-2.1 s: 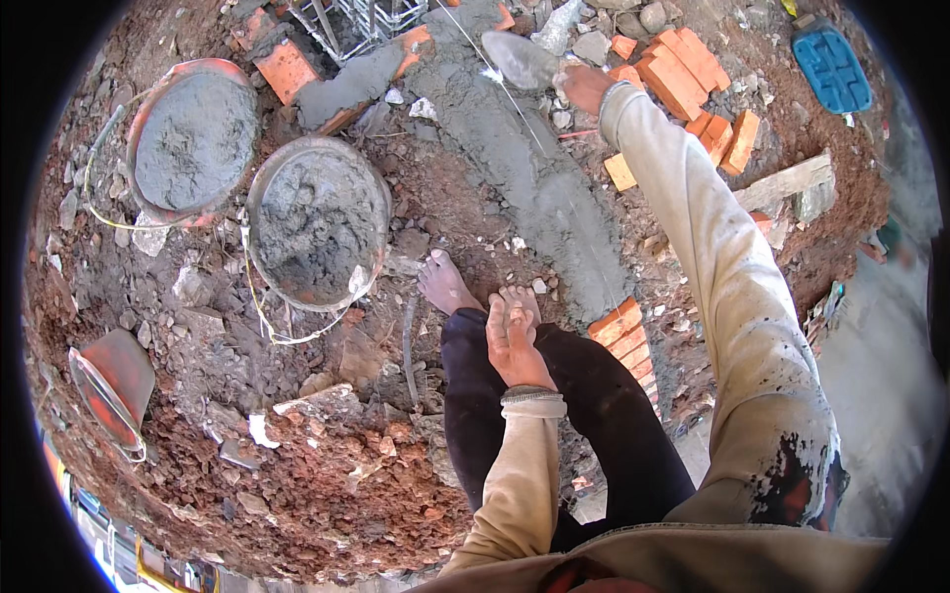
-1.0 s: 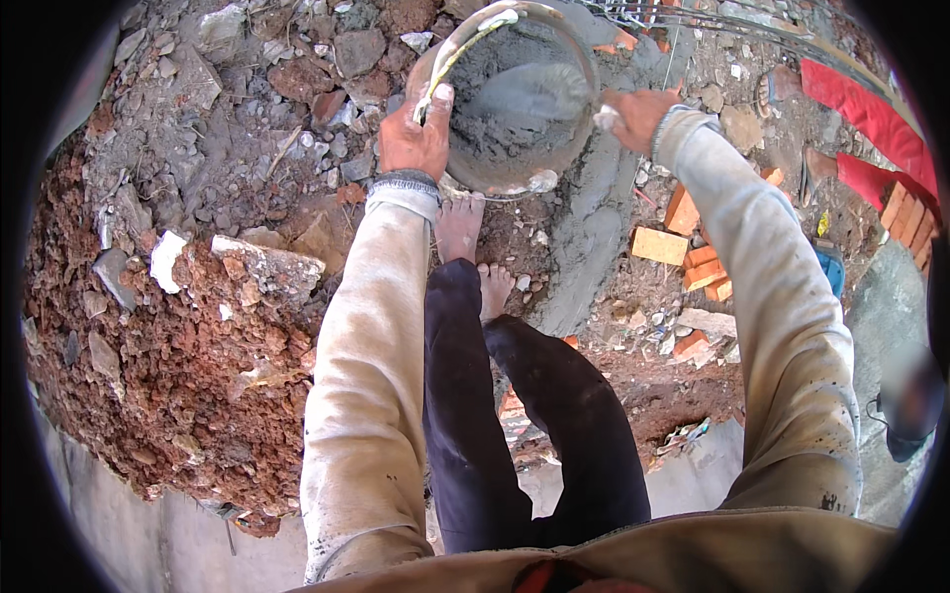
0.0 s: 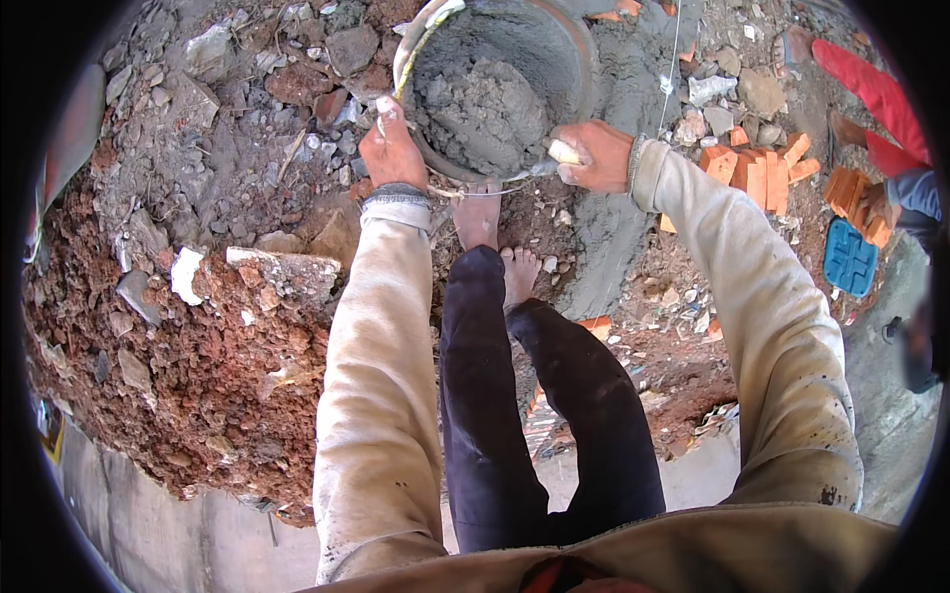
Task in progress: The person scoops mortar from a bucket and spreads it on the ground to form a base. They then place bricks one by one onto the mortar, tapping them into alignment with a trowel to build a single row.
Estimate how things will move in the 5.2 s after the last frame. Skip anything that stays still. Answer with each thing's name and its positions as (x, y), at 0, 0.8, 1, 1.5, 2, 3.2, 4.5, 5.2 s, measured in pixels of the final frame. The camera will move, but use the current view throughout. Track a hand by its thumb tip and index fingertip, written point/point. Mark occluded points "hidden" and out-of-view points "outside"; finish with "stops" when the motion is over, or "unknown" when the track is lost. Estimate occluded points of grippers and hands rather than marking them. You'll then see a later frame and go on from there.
steel trowel with wooden handle: (505, 126) (662, 175) (643, 204) (652, 190) (677, 192) (558, 135) (569, 213) (629, 284)
gray-crusted mortar bucket: (496, 92) (426, 69) (426, 69) (426, 69) (426, 69) (536, 109) (441, 83) (411, 62)
left hand: (385, 99)/(403, 122) (318, 202)/(300, 201) (356, 247)/(335, 241) (381, 278)/(359, 268) (281, 192)/(265, 198) (493, 113)/(463, 79) (329, 86)/(318, 75) (372, 296)/(337, 278)
right hand: (566, 170)/(564, 154) (648, 214)/(660, 205) (629, 246)/(642, 232) (657, 215)/(648, 224) (678, 222)/(664, 229) (598, 163)/(606, 161) (606, 275)/(606, 266) (607, 318)/(622, 307)

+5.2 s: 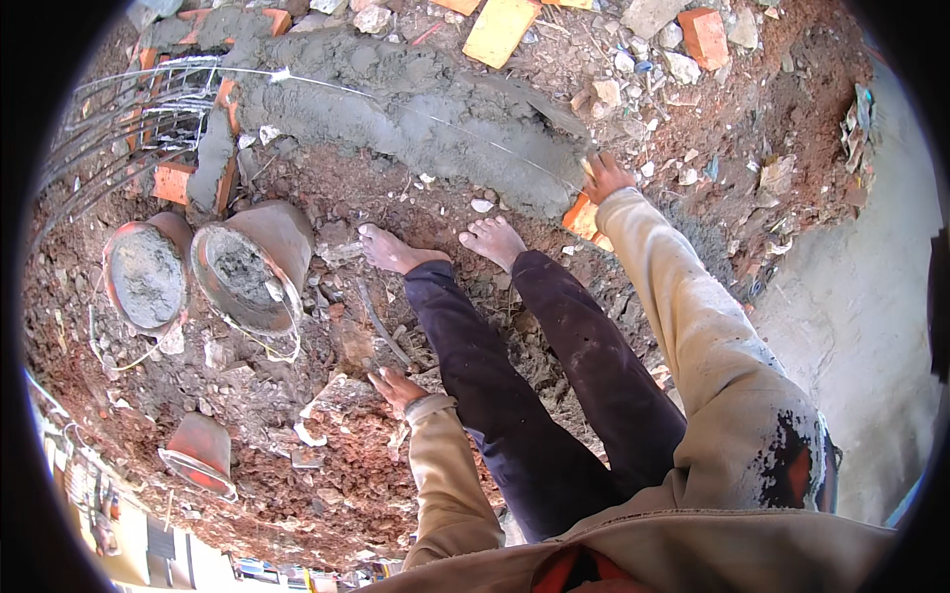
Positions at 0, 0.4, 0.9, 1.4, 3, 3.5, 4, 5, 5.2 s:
steel trowel with wooden handle: (567, 127) (517, 98) (561, 159) (544, 168) (478, 94) (502, 140) (562, 206) (567, 231) (610, 229)
pale yellow-orange brick: (500, 28) (500, 28) (500, 28) (500, 28) (500, 28) (500, 28) (500, 28) (496, 36) (558, 106)
left hand: (378, 370)/(364, 372) (369, 376)/(351, 374) (363, 368)/(346, 362) (329, 346)/(313, 334) unknown
right hand: (587, 178)/(589, 151) (567, 150)/(555, 122) (576, 210)/(573, 183) (548, 202)/(552, 200) (513, 144)/(507, 115) (536, 165)/(554, 173) (549, 269)/(569, 254) (443, 231)/(438, 219) (517, 233)/(528, 226)

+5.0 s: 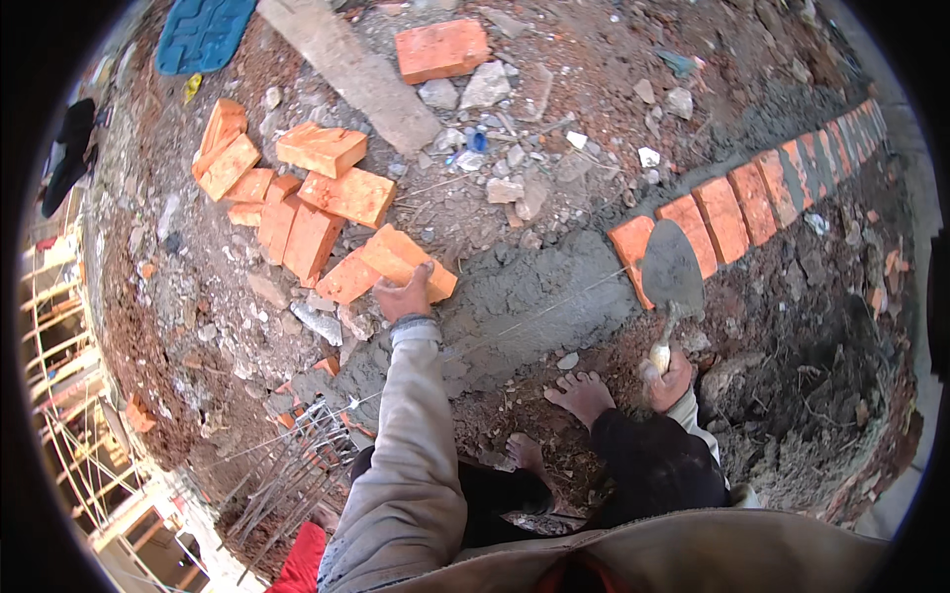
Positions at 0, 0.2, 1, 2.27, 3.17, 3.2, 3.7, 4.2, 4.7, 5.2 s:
steel trowel with wooden handle: (669, 285) (677, 263) (684, 306) (641, 255) (738, 302) (739, 302) (744, 255) (761, 320) (781, 322) (772, 315)
pale yellow-orange brick: (410, 262) (465, 281) (600, 339) (589, 281) (594, 285) (597, 282) (590, 287) (601, 292) stops
left hand: (426, 266)/(393, 272) (493, 295)/(463, 277) (549, 303)/(542, 280) (581, 278)/(563, 299) (597, 307)/(576, 318) (600, 306)/(580, 317) (582, 290)/(553, 272) (609, 338)/(594, 259) (601, 333)/(585, 253) (573, 311)/(565, 250)
right hand: (564, 397)/(553, 390) (592, 372)/(600, 353) (630, 365)/(645, 351) (612, 321)/(631, 297) (678, 307)/(688, 282) (671, 300)/(680, 274) (678, 258)/(678, 236) (707, 315)/(708, 300) (728, 310)/(727, 295) (714, 312)/(715, 297)

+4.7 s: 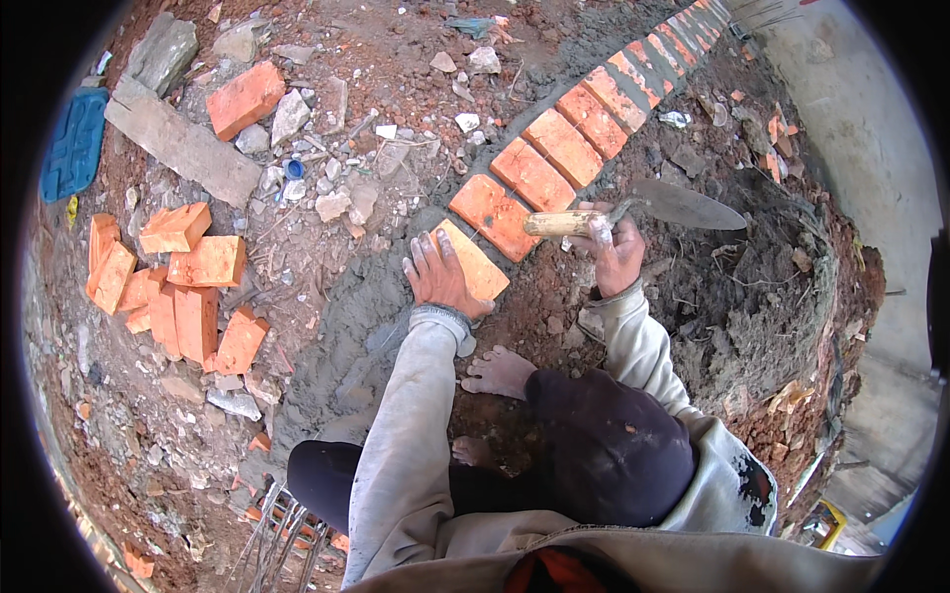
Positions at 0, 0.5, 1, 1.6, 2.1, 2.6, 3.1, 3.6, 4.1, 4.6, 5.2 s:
steel trowel with wooden handle: (662, 206) (648, 203) (634, 219) (573, 259) (584, 256) (593, 233) (555, 266) (551, 257) (553, 260) (564, 244) (609, 210)
left hand: (487, 302)/(436, 231) (449, 293)/(416, 237) (479, 312)/(441, 243) (483, 306)/(446, 236) (484, 305)/(445, 235) (476, 303)/(445, 238) (465, 293)/(444, 235) (465, 292)/(444, 235) unknown
right hand: (596, 219)/(591, 207) (582, 227)/(580, 215) (562, 243)/(561, 224) (516, 266)/(511, 246) (516, 268)/(519, 247) (522, 252)/(525, 233) (499, 285)/(492, 262) (496, 280)/(494, 258) (496, 279)/(494, 257) (508, 261)/(511, 242) (552, 227)/(557, 208)

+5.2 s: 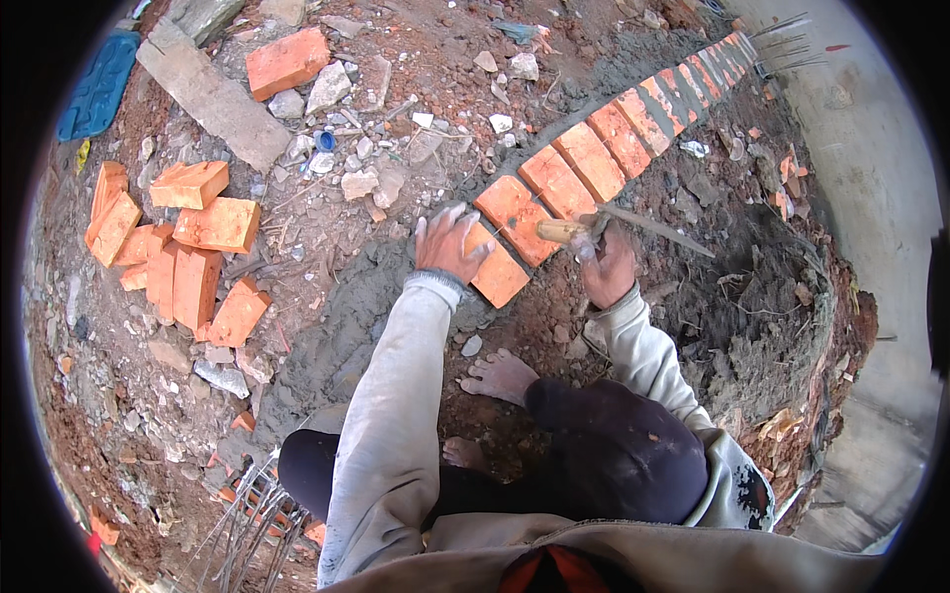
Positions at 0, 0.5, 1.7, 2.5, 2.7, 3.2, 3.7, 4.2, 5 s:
steel trowel with wooden handle: (635, 227) (617, 227) (582, 254) (566, 280) (520, 294) (496, 227) (585, 284) (518, 352) (553, 367)
red-orange brick with chipped corner: (237, 313) (237, 313) (237, 313) (237, 313) (237, 313) (237, 313) (255, 286) (308, 363) (472, 332)
left hand: (490, 250)/(472, 211) (496, 211)/(482, 190) (453, 254)/(446, 231) (294, 517)/(293, 516) (368, 564)/(375, 563) (264, 415)/(252, 414) (245, 293)/(236, 281) (320, 370)/(312, 333) (413, 332)/(399, 314)
right hand: (580, 236)/(585, 219) (563, 236)/(570, 218) (523, 271)/(528, 250) (465, 380)/(471, 371) (452, 395)/(456, 384) (465, 384)/(468, 373) (476, 403)/(470, 397) (514, 396)/(508, 372) (489, 370)/(496, 322)

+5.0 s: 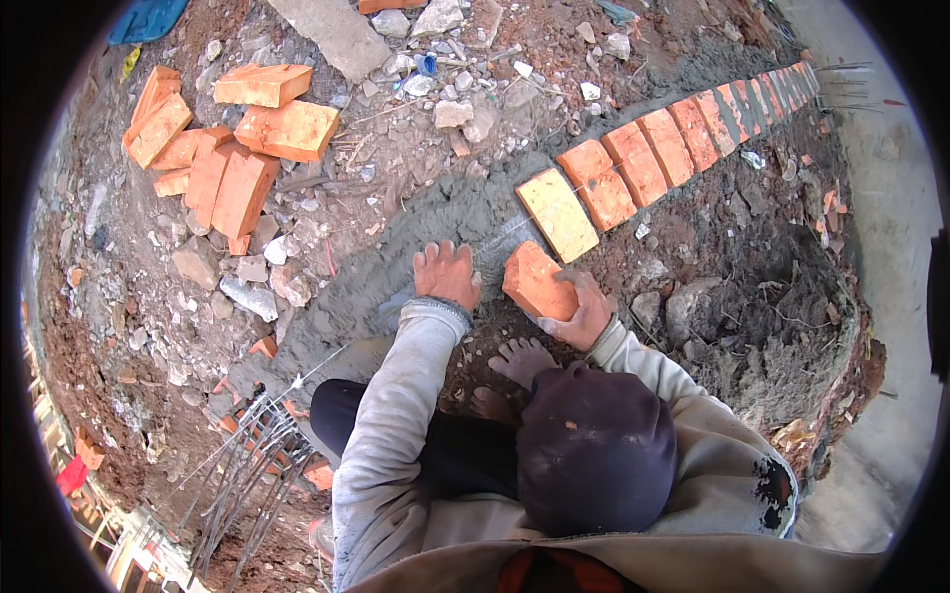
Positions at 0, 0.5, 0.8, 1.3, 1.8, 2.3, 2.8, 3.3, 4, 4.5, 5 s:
steel trowel with wooden handle: (604, 333) (632, 347) (632, 347) (632, 347) (632, 347) (563, 316) (697, 199) (599, 192) (604, 204) (587, 196) (592, 203)
red-orange brick with chipped corner: (539, 282) (510, 238) (508, 235) (508, 235) (504, 231) (512, 241) stops
left hand: (476, 274)/(464, 253) (485, 277)/(468, 272) (495, 275)/(476, 269) (498, 275)/(472, 267) (497, 274)/(470, 260) (519, 272)/(503, 290) (527, 264)/(499, 272) (527, 264)/(511, 285) (525, 263)/(509, 293) (524, 267)/(503, 290) (516, 271)/(476, 223)
right hand: (547, 324)/(561, 277) (504, 278)/(526, 235) (502, 276)/(523, 234) (500, 274)/(519, 233) (501, 274)/(518, 233) (600, 341)/(604, 324) (605, 219)/(601, 206) (532, 195)/(525, 184) (533, 200)/(521, 190) (536, 197)/(526, 187) (529, 202)/(524, 189)

